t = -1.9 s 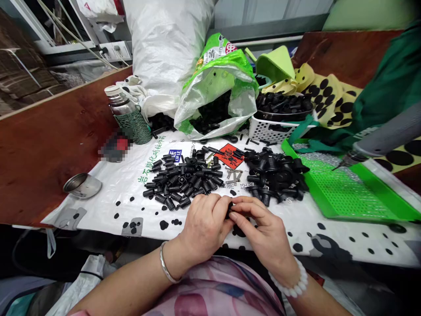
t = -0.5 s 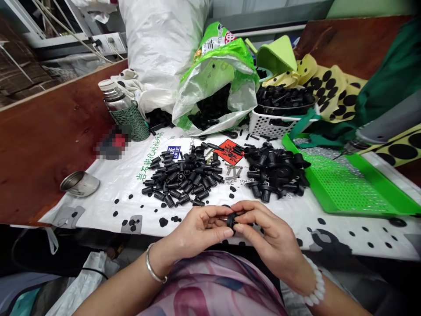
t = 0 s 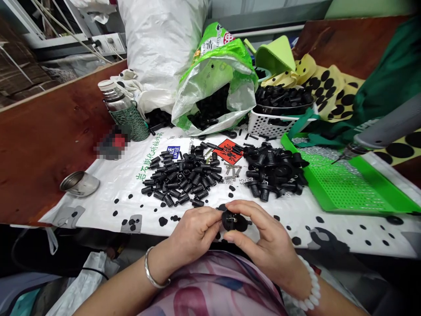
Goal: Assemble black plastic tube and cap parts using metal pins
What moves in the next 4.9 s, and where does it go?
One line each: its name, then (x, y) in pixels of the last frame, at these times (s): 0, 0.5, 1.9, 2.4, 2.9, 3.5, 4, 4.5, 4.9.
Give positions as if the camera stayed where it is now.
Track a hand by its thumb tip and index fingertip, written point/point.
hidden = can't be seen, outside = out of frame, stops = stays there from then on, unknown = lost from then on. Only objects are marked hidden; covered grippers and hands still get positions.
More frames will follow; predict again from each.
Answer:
black plastic cap with metal pin: (230, 220) (229, 221) (249, 217) (251, 218) (239, 220) (229, 222) (220, 219) (220, 213) (221, 213)
black plastic tube: hidden hidden hidden (198, 202) (204, 200) (214, 213) (213, 215) (214, 211) (214, 211)
left hand: (221, 221)/(227, 227) (220, 218)/(231, 221) (206, 204)/(209, 197) (197, 205)/(200, 201) (204, 193)/(205, 189) (213, 200)/(213, 206) (214, 204)/(213, 210) (215, 205)/(211, 208) (218, 206)/(213, 209)
right hand: (227, 229)/(229, 209) (231, 233)/(227, 214) (257, 219)/(254, 214) (259, 220)/(256, 216) (248, 222)/(246, 217) (240, 226)/(234, 222) (231, 225)/(223, 215) (221, 235)/(222, 198) (226, 229)/(223, 198)

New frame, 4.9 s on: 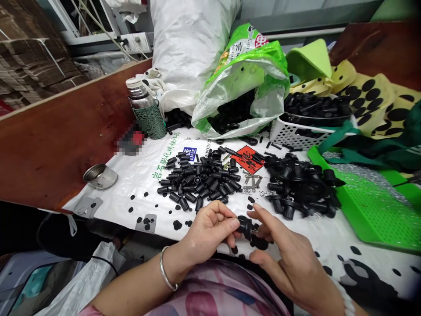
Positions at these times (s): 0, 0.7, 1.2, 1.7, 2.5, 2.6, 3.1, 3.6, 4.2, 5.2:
black plastic cap with metal pin: (245, 228) (246, 232) (326, 174) hidden hidden hidden hidden hidden hidden hidden
black plastic tube: (237, 225) (233, 226) (310, 167) hidden hidden hidden hidden hidden hidden hidden
round black plastic cap: hidden hidden hidden hidden hidden hidden (211, 145) (238, 198) (252, 214) (256, 221)
metal pin: hidden hidden hidden hidden hidden (261, 156) (278, 176) (273, 197) (262, 217) (245, 214)
left hand: (244, 220)/(234, 221) (238, 228)/(235, 224) (233, 221)/(237, 199) (222, 157)/(223, 157) (214, 154)/(214, 152) (216, 154)/(219, 151) (219, 145)/(220, 144) (234, 195)/(238, 190) (250, 215)/(252, 202) (261, 228)/(253, 209)
right hand: (251, 247)/(248, 212) (246, 234)/(236, 220) (304, 182)/(319, 163) (285, 169)/(288, 157) (261, 154)/(258, 156) (268, 154)/(263, 157) (285, 170)/(282, 164) (287, 194)/(286, 186) (274, 224)/(271, 219) (265, 220)/(262, 224)

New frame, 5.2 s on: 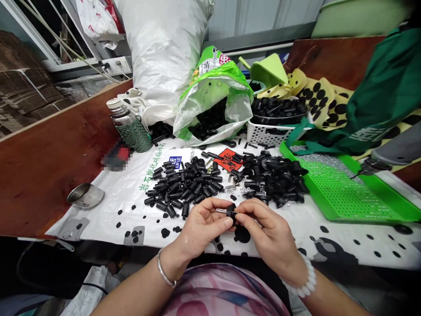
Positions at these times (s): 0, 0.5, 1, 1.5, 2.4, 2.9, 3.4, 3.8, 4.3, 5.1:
round black plastic cap: (232, 215) (251, 212) (266, 211) (265, 208) (243, 223) (235, 217) (232, 225) (229, 220) (229, 216) (227, 218)
metal pin: (222, 211) (243, 209) (257, 208) (258, 205) (248, 224) (241, 217) hidden hidden hidden (232, 218)
black plastic tube: hidden hidden hidden (239, 203) (230, 218) (222, 213) (220, 219) (217, 217) (221, 213) (216, 217)
left hand: (234, 220)/(230, 206) (213, 199)/(215, 191) (222, 186)/(220, 187) (241, 210)/(244, 200) (237, 220)/(232, 217) (229, 215)/(224, 211) (225, 219)/(223, 215) (222, 217)/(220, 214) (220, 212)/(221, 211) (219, 218)/(219, 214)
right hand: (239, 213)/(237, 217) (259, 213)/(255, 212) (275, 217)/(271, 213) (277, 211)/(270, 207) (253, 222)/(246, 221) (243, 226)/(235, 206) (236, 224)/(226, 214) (234, 229)/(224, 203) (234, 223)/(230, 200) (234, 221)/(229, 217)

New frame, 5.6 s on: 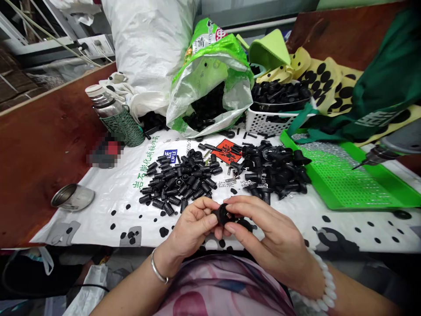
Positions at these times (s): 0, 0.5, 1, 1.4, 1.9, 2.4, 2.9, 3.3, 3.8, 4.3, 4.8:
round black plastic cap: (223, 214) (231, 213) (234, 214) (234, 211) (230, 212) (232, 224) (232, 217) (234, 217) (233, 223) (233, 223) (234, 217)
metal pin: (234, 214) (232, 211) (236, 212) (235, 209) (236, 217) (237, 224) (238, 210) (239, 208) (240, 213) stops
black plastic tube: (216, 213) hidden hidden hidden (219, 213) (224, 228) (219, 216) (221, 214) (223, 225) (222, 223) (222, 217)
left hand: (218, 215)/(219, 210) (222, 213)/(221, 211) (224, 212)/(224, 213) (222, 209)/(220, 206) (224, 217)/(219, 209) (222, 222)/(224, 222) (227, 221)/(222, 213) (235, 234)/(227, 198) (240, 235)/(241, 210) (236, 236)/(238, 210) (220, 219)/(227, 213)
right hand: (233, 223)/(227, 211) (231, 225)/(229, 206) (229, 225)/(230, 204) (228, 222)/(230, 200) (241, 214)/(235, 215) (244, 228)/(235, 226) (241, 218)/(237, 219) (242, 217)/(238, 218) (240, 223)/(236, 224) (240, 222)/(237, 223) (242, 218)/(238, 216)

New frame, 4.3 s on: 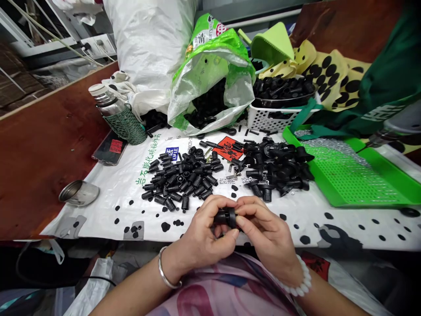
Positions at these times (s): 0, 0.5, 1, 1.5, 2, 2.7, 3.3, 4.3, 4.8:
round black plastic cap: (232, 218) (233, 212) (234, 213) (234, 216) (222, 213) (222, 213) (230, 216) (232, 219) (228, 225)
metal pin: (239, 209) (238, 209) hidden hidden hidden hidden (235, 217) (238, 219) (235, 224)
black plastic tube: (221, 218) (221, 212) (221, 213) (222, 213) (213, 211) (214, 210) (220, 214) (222, 215) (221, 224)
left hand: (235, 230)/(237, 205) (219, 214)/(226, 208) (220, 213)/(225, 209) (222, 217)/(228, 210) (214, 212)/(223, 208) (214, 211)/(224, 210) (216, 212)/(225, 208) (222, 218)/(229, 212) (215, 211)/(218, 231)
right hand: (239, 217)/(236, 218) (241, 213)/(237, 212) (237, 227)/(233, 198) (231, 227)/(228, 199) (223, 224)/(214, 197) (232, 218)/(222, 207) (240, 219)/(234, 217) (242, 221)/(238, 219) (239, 226)/(233, 226)

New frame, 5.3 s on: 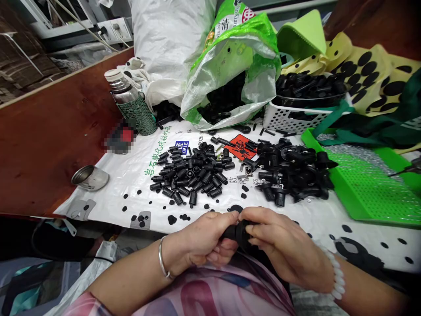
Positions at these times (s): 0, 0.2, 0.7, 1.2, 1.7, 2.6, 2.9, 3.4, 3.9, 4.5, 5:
round black plastic cap: (241, 234) (249, 230) (234, 194) (246, 199) (256, 198) (236, 189) (234, 189) (230, 188) (228, 186) (228, 185) (224, 182)
metal pin: (254, 229) (256, 230) (246, 200) hidden hidden hidden hidden hidden hidden hidden hidden
black plastic tube: (230, 232) (240, 229) (226, 203) (239, 209) (241, 205) (246, 198) (244, 197) (240, 194) (238, 191) (238, 191) (235, 187)
left hand: (242, 208)/(234, 237) (237, 205)/(233, 233) (221, 180)/(234, 209) (237, 192)/(238, 213) (245, 219)/(270, 206) (231, 199)/(238, 181) (230, 198)/(235, 182) (227, 197)/(231, 181) (225, 194)/(230, 180) (224, 193)/(227, 179) (221, 190)/(222, 177)
right hand: (259, 237)/(246, 240) (261, 230)/(252, 229) (260, 215)/(254, 197) (244, 209)/(242, 193) (251, 211)/(252, 199) (245, 203)/(242, 188) (245, 203)/(241, 186) (238, 197)/(234, 194) (235, 193)/(231, 193) (233, 193)/(229, 196) (231, 189)/(227, 191)

